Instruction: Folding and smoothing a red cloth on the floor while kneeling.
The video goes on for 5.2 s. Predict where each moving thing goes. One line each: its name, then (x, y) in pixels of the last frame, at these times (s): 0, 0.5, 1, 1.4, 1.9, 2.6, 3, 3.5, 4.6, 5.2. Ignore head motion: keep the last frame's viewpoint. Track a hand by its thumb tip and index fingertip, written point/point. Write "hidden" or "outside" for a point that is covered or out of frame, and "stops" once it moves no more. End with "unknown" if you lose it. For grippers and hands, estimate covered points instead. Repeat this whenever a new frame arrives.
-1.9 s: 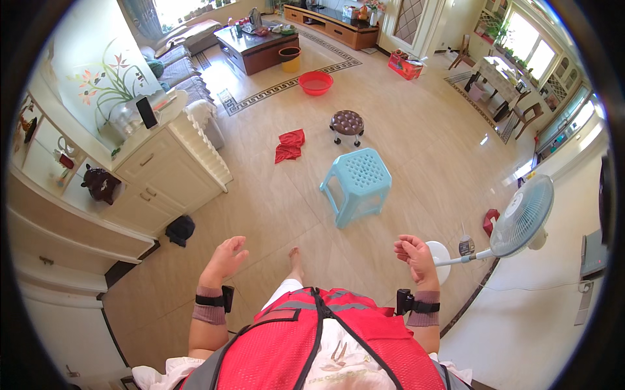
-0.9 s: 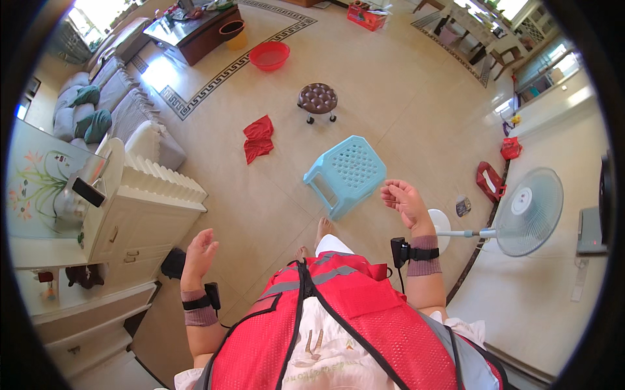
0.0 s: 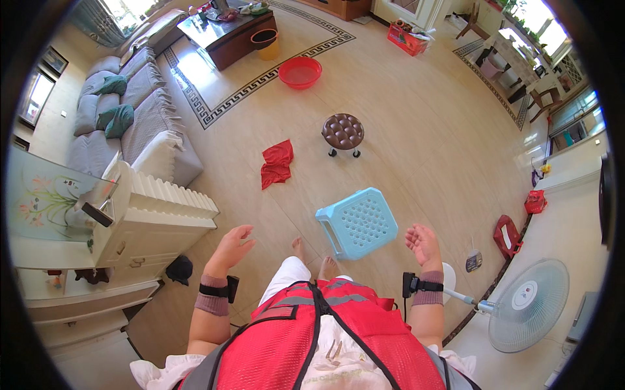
light blue plastic stool: (358, 224) (358, 224) (358, 224) (358, 224) (356, 232) (358, 221) (366, 204) (390, 190) (406, 103) (361, 57)
left hand: (253, 243)/(251, 228) (273, 191)/(274, 180) (307, 196)/(307, 188) (326, 214)/(327, 200) (329, 233)/(327, 218) (337, 218)/(329, 207) (339, 208)/(331, 200) (327, 192)/(325, 192) (327, 136)/(325, 139) (291, 123)/(289, 126)
right hand: (416, 225)/(413, 225) (422, 234)/(419, 236) (397, 254)/(402, 255) (383, 253)/(397, 260) (375, 250)/(378, 253) (377, 236)/(379, 239) (384, 219)/(393, 217) (406, 201)/(418, 202) (427, 105)/(428, 116) (379, 71)/(380, 59)

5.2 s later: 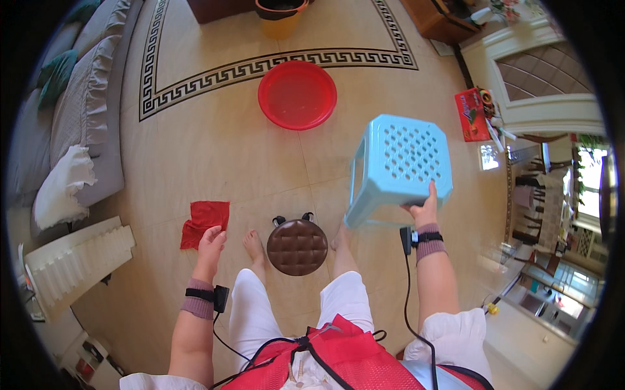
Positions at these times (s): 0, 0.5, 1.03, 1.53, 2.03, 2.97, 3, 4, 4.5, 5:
light blue plastic stool: (402, 166) (388, 116) (388, 118) (388, 118) (388, 118) (388, 118) (388, 118) (388, 118) (388, 118) (391, 114)
red cloth: (204, 221) (204, 221) (204, 221) (204, 221) (204, 221) (208, 219) (209, 215) (207, 188) (270, 175) (291, 178)
left hand: (222, 234)/(221, 228) (300, 233)/(297, 230) (312, 217)/(306, 218) (262, 148)/(264, 144) (184, 208)/(189, 208) (226, 220)/(204, 217) (227, 219)/(205, 215) (188, 176)/(191, 175) (243, 149)/(248, 146) (272, 152)/(276, 150)
right hand: (409, 206)/(427, 179) (419, 144)/(405, 149) (370, 171)/(366, 171) (352, 133)/(347, 133) (352, 130)/(347, 129) (348, 144)/(342, 144) (349, 144)/(343, 143) (360, 148)/(355, 146) (400, 136)/(398, 133) (406, 131)/(402, 129)

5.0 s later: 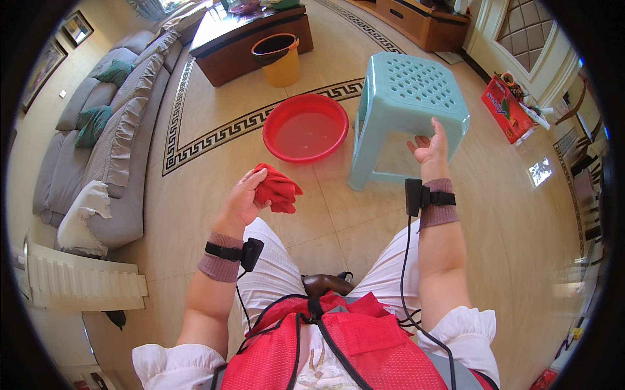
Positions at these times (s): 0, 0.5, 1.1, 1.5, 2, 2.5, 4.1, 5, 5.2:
light blue plastic stool: (408, 109) (414, 120) (415, 125) (418, 112) (261, 42) (174, 126) (203, 130) stops
red cloth: (276, 189) (313, 219) (336, 241) (336, 241) (336, 241) (336, 241) (336, 241) (341, 233) (343, 232)
left hand: (260, 169)/(267, 169) (315, 203)/(315, 202) (384, 135)/(378, 141) (405, 125)/(406, 139) (221, 96)/(239, 84) (165, 128)/(174, 128) (342, 231)/(343, 234) (350, 258)/(348, 253) (349, 247)/(345, 247)
right hand: (431, 117)/(430, 126) (452, 120)/(439, 120) (458, 125)/(445, 124) (479, 127)/(465, 118) (439, 130)/(428, 126) (412, 151)/(409, 149) (384, 152)/(381, 153) (366, 177)/(362, 174) (360, 184)/(356, 181)

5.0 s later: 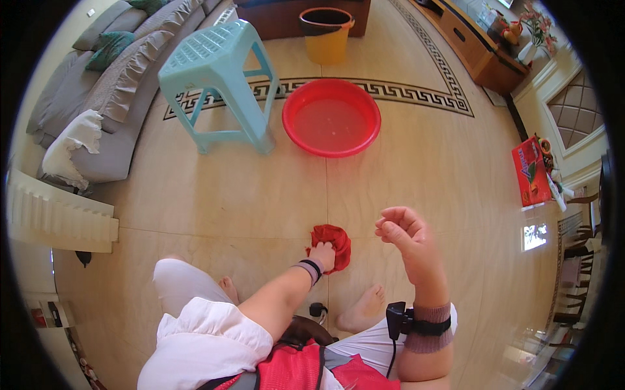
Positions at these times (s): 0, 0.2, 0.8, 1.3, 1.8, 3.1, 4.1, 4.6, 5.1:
red cloth: (332, 245) (334, 247) (318, 256) (278, 335) (230, 350) (198, 339) (193, 193) (203, 188) (218, 250)
left hand: (331, 266)/(330, 258) (333, 255)/(330, 254) (333, 231)/(348, 223) (298, 277)/(300, 263) (245, 300)/(246, 286) (214, 307)/(214, 301) (198, 209)/(193, 202) (220, 198)/(203, 179) (250, 274)/(224, 252)
right hand: (386, 221)/(382, 213) (377, 225)/(373, 216) (351, 218)/(338, 208) (338, 253)/(346, 249) (309, 258)/(321, 257) (268, 273)/(270, 267) (254, 178)/(254, 168) (225, 183)/(234, 160) (257, 261)/(261, 232)

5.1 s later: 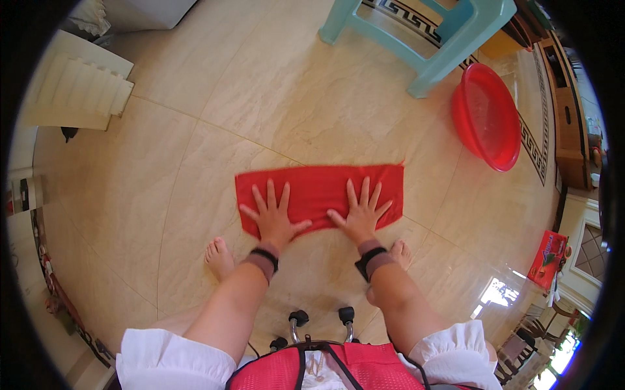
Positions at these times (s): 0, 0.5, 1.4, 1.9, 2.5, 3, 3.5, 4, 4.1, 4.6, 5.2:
red cloth: (319, 197) (300, 172) (360, 188) (344, 196) (413, 172) (375, 247) (402, 212) (422, 174) (423, 173) (398, 222) (401, 215)
left hand: (310, 223)/(286, 182) (295, 189)/(267, 162) (338, 211)/(335, 169) (330, 217)/(317, 178) (397, 183)/(400, 146) (358, 257)/(374, 225) (390, 224)/(401, 190) (416, 192)/(419, 159) (416, 190)/(420, 157) (378, 237)/(387, 206) (384, 233)/(393, 201)
right hand: (328, 211)/(350, 179) (300, 179)/(305, 140) (362, 198)/(390, 173) (346, 209)/(370, 177) (421, 181)/(445, 166) (380, 257)/(404, 251) (428, 203)/(443, 196) (445, 160)/(458, 149) (445, 161)/(458, 149) (415, 224)/(433, 207) (423, 205)/(433, 200)

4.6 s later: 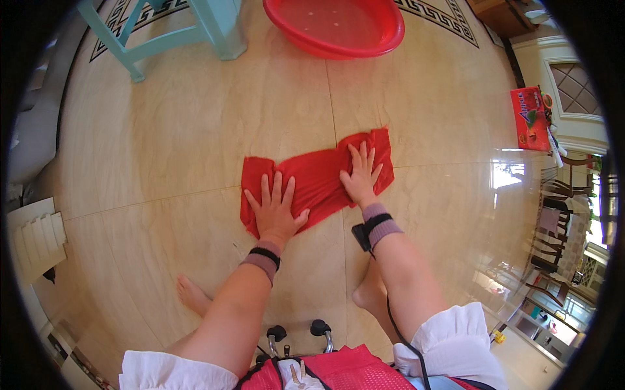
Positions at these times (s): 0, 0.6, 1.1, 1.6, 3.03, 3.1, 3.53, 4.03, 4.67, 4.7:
red cloth: (316, 182) (315, 174) (308, 123) (306, 107) (306, 123) (307, 119) (305, 107) (309, 134) (311, 153) (309, 149)
left hand: (305, 210)/(291, 176) (307, 203)/(292, 167) (304, 148)/(287, 114) (303, 125)/(285, 93) (300, 146)/(283, 112) (301, 141)/(283, 107) (301, 123)/(282, 92) (295, 160)/(279, 127) (305, 182)/(288, 145) (305, 176)/(287, 141)
right hand: (340, 172)/(350, 144) (336, 148)/(344, 137) (330, 89)/(334, 87) (331, 71)/(343, 64) (336, 85)/(341, 81) (335, 81)/(341, 77) (331, 67)/(346, 63) (337, 126)/(339, 124) (335, 118)/(337, 115) (334, 113)/(336, 111)

